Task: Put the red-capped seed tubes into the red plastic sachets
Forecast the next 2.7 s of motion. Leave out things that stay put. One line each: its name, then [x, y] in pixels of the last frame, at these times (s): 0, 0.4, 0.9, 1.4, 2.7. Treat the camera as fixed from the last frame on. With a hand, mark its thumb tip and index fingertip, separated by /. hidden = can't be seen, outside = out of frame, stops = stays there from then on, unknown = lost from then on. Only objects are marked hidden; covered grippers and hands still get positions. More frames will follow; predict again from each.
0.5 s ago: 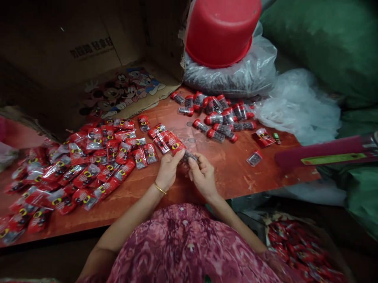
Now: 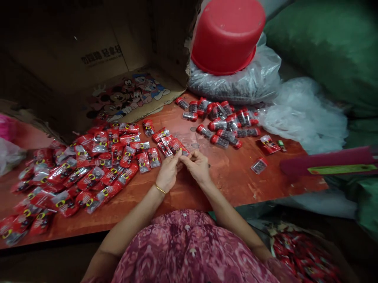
red plastic sachet: [178, 148] [145, 123] stops
red-capped seed tube: [206, 131] [204, 132] [208, 157] [211, 157] [208, 168]
red plastic sachet: [166, 144] [166, 144] [170, 142] [176, 142] [188, 154]
left hand: [185, 151]/[184, 159] [142, 126]/[148, 130] [173, 144]/[172, 142] [176, 145]/[176, 140] [186, 152]/[182, 157]
right hand: [179, 156]/[188, 162] [200, 136]/[202, 128] [204, 161]/[207, 152] [180, 146]/[177, 146] [211, 169]/[208, 164]

